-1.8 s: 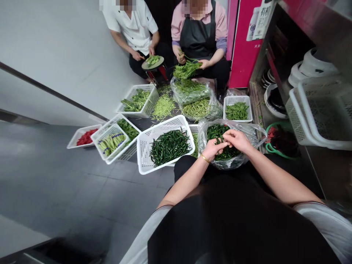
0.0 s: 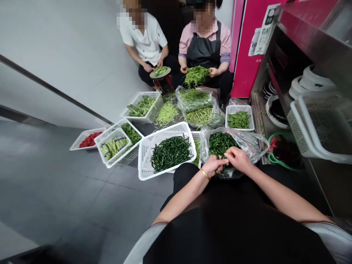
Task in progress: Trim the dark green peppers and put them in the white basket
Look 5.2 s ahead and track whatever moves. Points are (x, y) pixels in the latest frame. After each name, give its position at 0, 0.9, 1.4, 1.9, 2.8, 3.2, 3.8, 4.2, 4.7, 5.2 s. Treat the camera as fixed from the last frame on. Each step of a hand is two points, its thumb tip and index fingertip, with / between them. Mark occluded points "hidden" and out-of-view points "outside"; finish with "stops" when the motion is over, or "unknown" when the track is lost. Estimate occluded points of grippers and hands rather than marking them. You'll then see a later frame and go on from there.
bunch of dark green peppers: (219, 164) (210, 166) (220, 155) (209, 162) (209, 155) (213, 160) (214, 163) (213, 168) (211, 162) (217, 160)
left hand: (231, 160)/(225, 164) (213, 157)/(215, 159) (231, 158)/(226, 160) (215, 152)/(214, 155) (214, 146)/(212, 148) (219, 152)/(216, 153) (223, 152)/(220, 156) (221, 159)/(220, 161) (216, 154)/(213, 156) (224, 151)/(223, 150)
right hand: (225, 154)/(227, 158) (229, 149)/(232, 150) (225, 150)/(230, 152) (233, 152)/(234, 152) (235, 158)/(237, 155) (236, 155)/(237, 156) (232, 158)/(238, 159) (217, 174)/(228, 180) (232, 159)/(232, 158) (228, 154)/(229, 154)

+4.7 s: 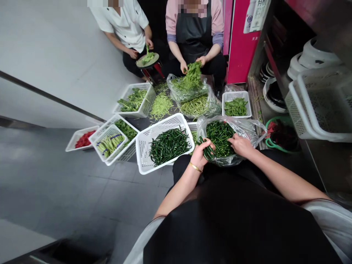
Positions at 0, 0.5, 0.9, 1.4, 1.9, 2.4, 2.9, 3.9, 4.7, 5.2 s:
bunch of dark green peppers: (208, 152) (215, 149) (211, 144) (205, 142) (216, 145) (207, 144) (219, 140) (213, 153) (217, 142) (210, 144)
left hand: (213, 143)/(210, 145) (221, 140)/(220, 139) (219, 133)/(216, 137) (208, 132)/(206, 134) (227, 139)/(222, 142) (211, 136)/(210, 135) (229, 142)/(222, 140) (220, 143)/(216, 144) (227, 139)/(223, 138) (220, 143)/(216, 143)
right hand: (230, 147)/(230, 146) (225, 142)/(226, 143) (221, 142)/(224, 146) (215, 145)/(217, 143) (222, 135)/(224, 138) (229, 144)/(234, 147) (223, 133)/(229, 137) (219, 154)/(224, 159) (224, 134)/(223, 135) (219, 154)/(225, 161)

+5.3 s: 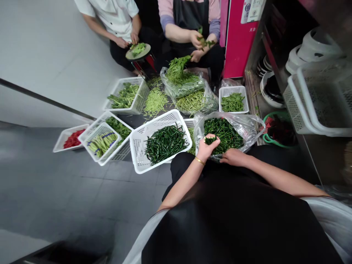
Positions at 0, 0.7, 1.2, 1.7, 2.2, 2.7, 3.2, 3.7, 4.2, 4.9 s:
bunch of dark green peppers: (210, 141) (210, 139) (212, 148) (207, 135) (201, 139) (213, 147) (201, 144) (214, 145) (209, 147) (212, 152)
left hand: (218, 139)/(214, 138) (221, 140)/(216, 138) (220, 143)/(217, 141) (218, 137)/(214, 135) (209, 137)/(206, 133) (220, 142)/(217, 140) (205, 140)/(206, 134) (222, 141)/(220, 138) (216, 143)/(217, 138) (217, 147)/(219, 143)
right hand: (221, 158)/(227, 160) (224, 131)/(229, 136) (226, 145)/(229, 143) (223, 127)/(226, 132) (223, 145)/(228, 143) (223, 148)/(223, 147) (220, 144)/(217, 142) (221, 136)/(222, 138) (231, 136)/(231, 134) (231, 134)/(230, 134)

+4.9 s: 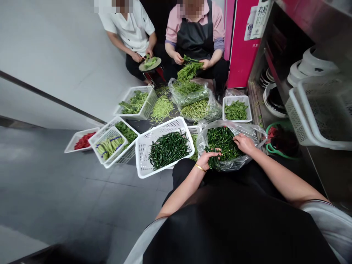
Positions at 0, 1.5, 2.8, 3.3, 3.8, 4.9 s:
bunch of dark green peppers: hidden hidden hidden hidden (205, 153) (218, 156)

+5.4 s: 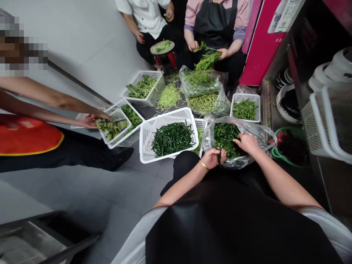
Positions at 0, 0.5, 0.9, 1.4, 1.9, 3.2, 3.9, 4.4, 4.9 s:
bunch of dark green peppers: (219, 156) (225, 152) (213, 148) (214, 150) (225, 151) (218, 153) (224, 157) (215, 148) (218, 144)
left hand: (222, 150)/(221, 156) (232, 144)/(228, 148) (220, 139)/(219, 145) (218, 138)/(218, 143) (236, 154)/(230, 156) (223, 145)/(223, 148) (234, 151)/(232, 155) (222, 145)/(222, 143) (226, 143)/(226, 140)
right hand: (232, 139)/(237, 139) (230, 156)/(232, 158) (226, 139)/(228, 144) (231, 131)/(232, 132) (231, 150)/(233, 152) (225, 160)/(230, 160) (234, 143)/(235, 144) (236, 138)/(236, 139) (231, 134)/(233, 138)

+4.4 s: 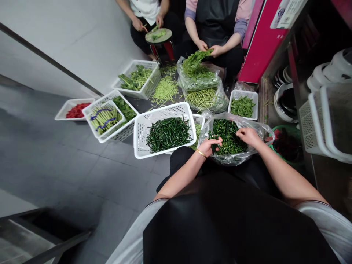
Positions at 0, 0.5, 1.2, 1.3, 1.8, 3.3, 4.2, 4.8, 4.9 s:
bunch of dark green peppers: (215, 144) (217, 141) (208, 148) (205, 147) (219, 150) (218, 140) (210, 147) (213, 142) (209, 141)
left hand: (222, 142)/(221, 140) (226, 140)/(226, 137) (214, 143)/(214, 144) (212, 143)/(211, 143) (229, 146)/(224, 146) (228, 137)/(222, 136) (219, 145)/(217, 144) (224, 145)/(221, 138) (218, 141)/(217, 136)
right hand: (235, 135)/(234, 136) (231, 131)/(232, 136) (229, 143)/(226, 141) (227, 143)/(224, 142) (225, 143)/(225, 146) (225, 133)/(227, 134) (226, 137)/(228, 137) (230, 140)/(232, 144) (230, 136)/(233, 138)

